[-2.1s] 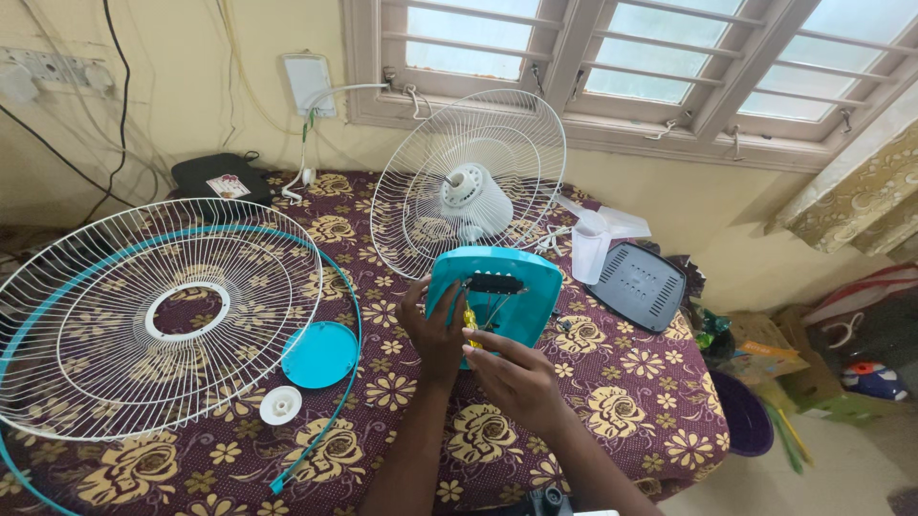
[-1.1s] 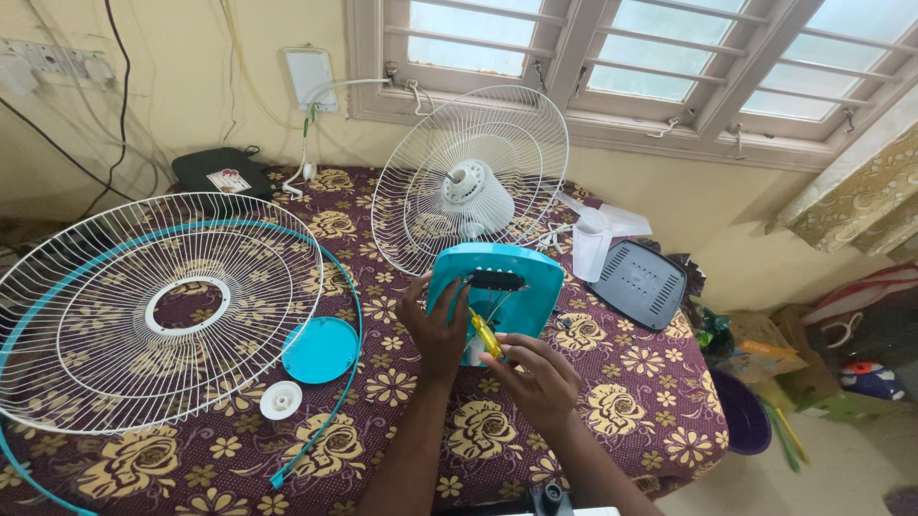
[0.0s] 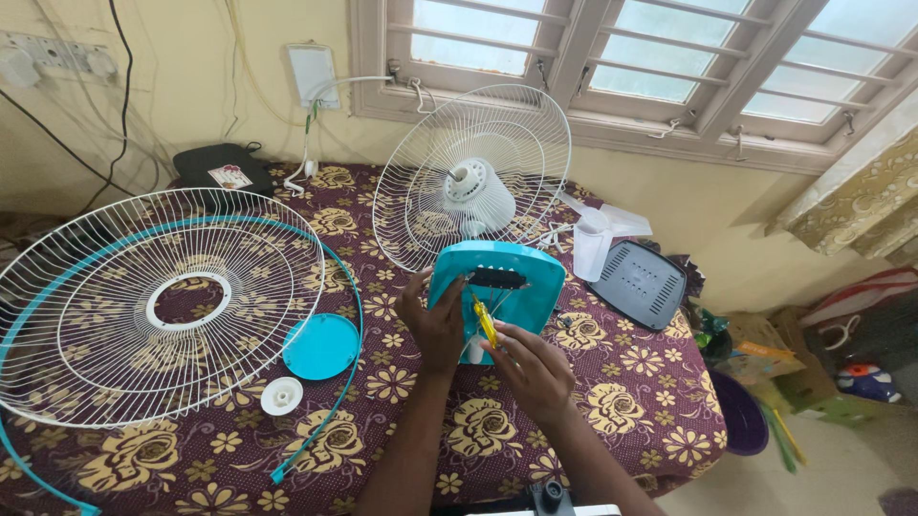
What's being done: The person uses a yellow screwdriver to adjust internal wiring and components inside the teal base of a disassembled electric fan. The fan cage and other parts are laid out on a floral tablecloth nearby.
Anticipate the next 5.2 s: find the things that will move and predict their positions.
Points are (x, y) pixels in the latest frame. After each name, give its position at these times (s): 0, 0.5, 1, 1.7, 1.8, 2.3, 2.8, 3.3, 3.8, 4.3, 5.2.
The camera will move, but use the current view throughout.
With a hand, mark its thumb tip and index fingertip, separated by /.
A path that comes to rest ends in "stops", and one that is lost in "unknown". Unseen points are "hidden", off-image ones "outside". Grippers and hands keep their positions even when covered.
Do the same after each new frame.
right hand: (484, 345)/(490, 337) (475, 356)/(484, 341) (476, 352)/(474, 344) (470, 365)/(485, 356) (465, 370)/(488, 363) (471, 367)/(474, 351) (481, 358)/(472, 339) (475, 359)/(468, 338) (472, 365)/(475, 348) (474, 360)/(468, 343) (478, 361)/(469, 342)

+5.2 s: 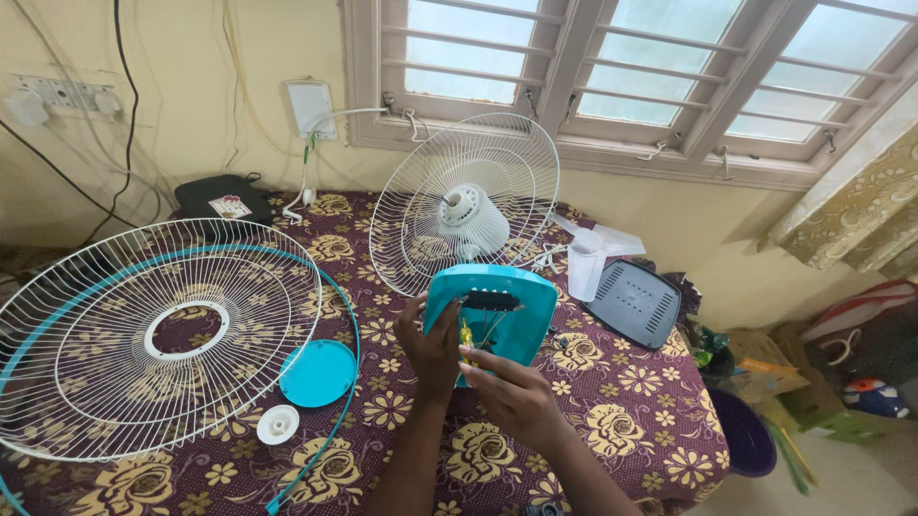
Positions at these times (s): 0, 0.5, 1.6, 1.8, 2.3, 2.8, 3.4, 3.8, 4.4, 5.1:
yellow screwdriver: (466, 337) (466, 345) (471, 353) (470, 351) (467, 344) (469, 354) (467, 348) (465, 346) (465, 346) (468, 357)
left hand: (458, 315)/(456, 302) (458, 313)/(456, 300) (480, 322)/(467, 320) (472, 322)/(463, 318) (473, 329)/(467, 317) (479, 323)/(465, 319) (478, 328)/(467, 320) (478, 331)/(468, 320) (478, 326)/(468, 319) (470, 327)/(465, 319)
right hand: (475, 385)/(465, 367) (470, 388)/(470, 372) (466, 387)/(484, 376) (465, 390)/(471, 382) (465, 392)/(463, 370) (463, 392)/(482, 383) (463, 395)/(463, 369) (466, 392)/(457, 373) (462, 396)/(466, 380) (458, 398)/(479, 383)

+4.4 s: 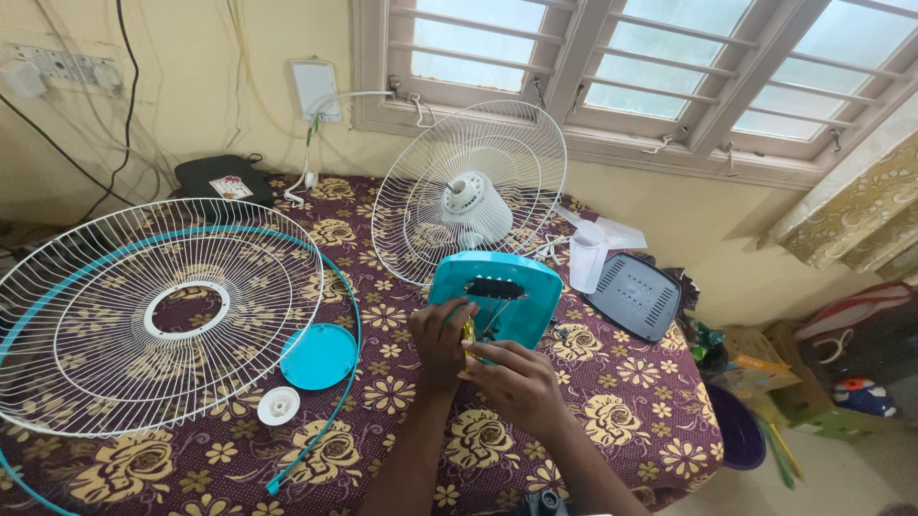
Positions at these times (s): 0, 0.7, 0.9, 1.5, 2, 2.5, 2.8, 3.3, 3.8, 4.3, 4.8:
left hand: (481, 314)/(471, 306) (473, 314)/(468, 306) (479, 321)/(472, 307) (475, 322)/(470, 304) (476, 322)/(469, 303) (478, 310)/(469, 303) (480, 310)/(465, 306) (478, 323)/(473, 307) (478, 317)/(469, 304) (466, 303)/(459, 285) (464, 304)/(462, 286)
right hand: (464, 382)/(469, 367) (461, 385)/(482, 370) (460, 385)/(463, 369) (464, 377)/(470, 358) (470, 383)/(457, 364) (463, 383)/(467, 369) (461, 382)/(480, 373) (469, 381)/(463, 365) (459, 382)/(469, 364) (478, 364)/(472, 349) (476, 366)/(478, 351)

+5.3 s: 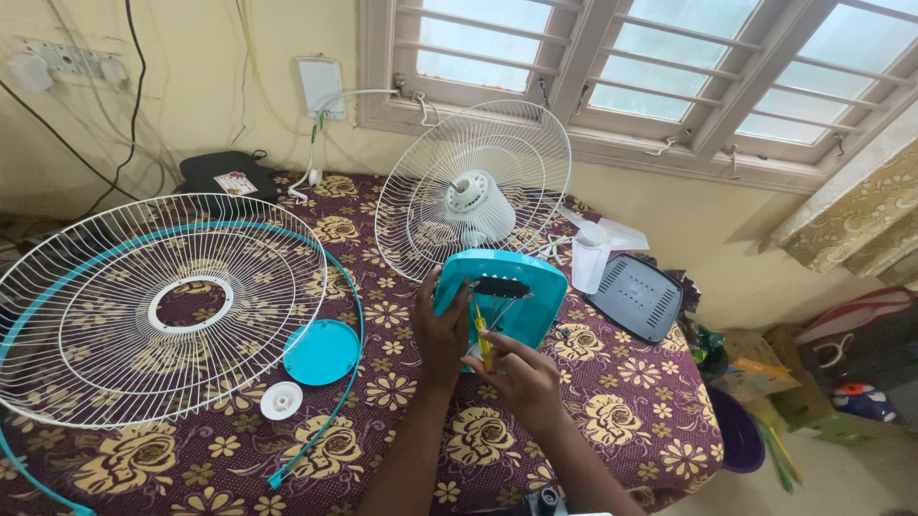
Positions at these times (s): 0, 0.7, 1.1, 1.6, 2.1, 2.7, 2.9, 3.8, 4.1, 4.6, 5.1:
right hand: (469, 364)/(494, 364) (491, 352)/(487, 325) (491, 348)/(495, 341) (485, 357)/(499, 354) (474, 370)/(477, 350) (477, 374)/(472, 352) (478, 373)/(475, 350) (478, 374)/(480, 354) (478, 374)/(481, 359) (470, 378)/(485, 371) (478, 372)/(490, 354)

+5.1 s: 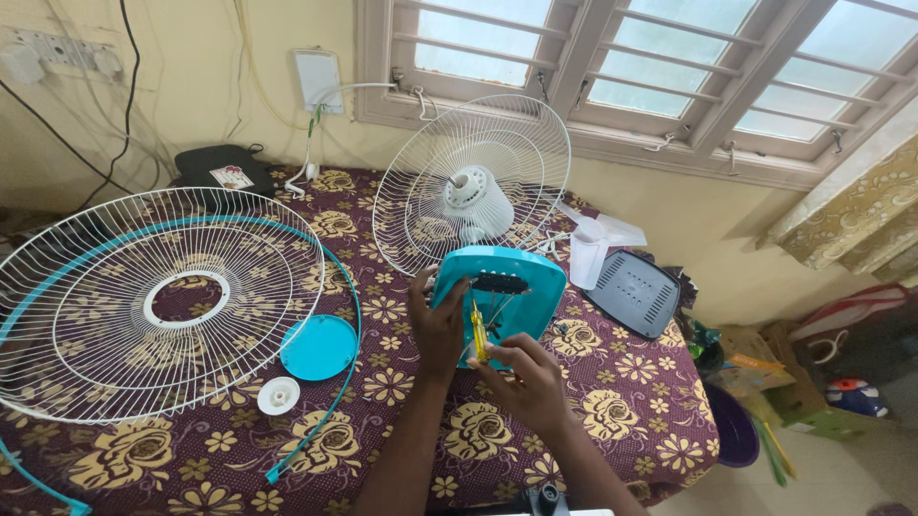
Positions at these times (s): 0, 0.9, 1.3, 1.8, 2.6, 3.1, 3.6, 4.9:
right hand: (474, 367)/(486, 350) (494, 363)/(481, 342) (489, 356)/(489, 337) (484, 361)/(489, 343) (484, 360)/(486, 346) (487, 353)/(503, 351) (475, 355)/(492, 351) (480, 357)/(477, 335)

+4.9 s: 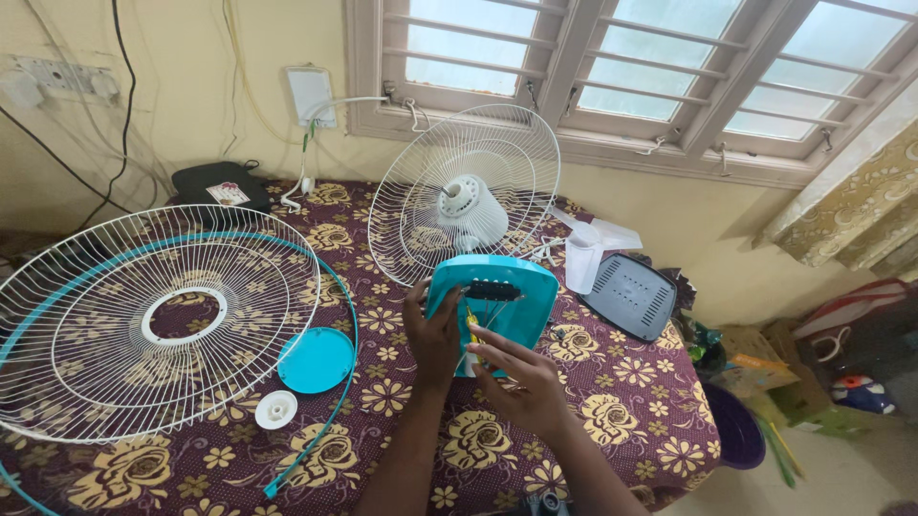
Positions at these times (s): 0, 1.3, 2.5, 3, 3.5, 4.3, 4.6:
right hand: (476, 369)/(471, 346) (477, 363)/(482, 342) (458, 373)/(471, 359) (473, 357)/(475, 344) (471, 352)/(490, 353) (478, 360)/(482, 345) (474, 360)/(480, 345)

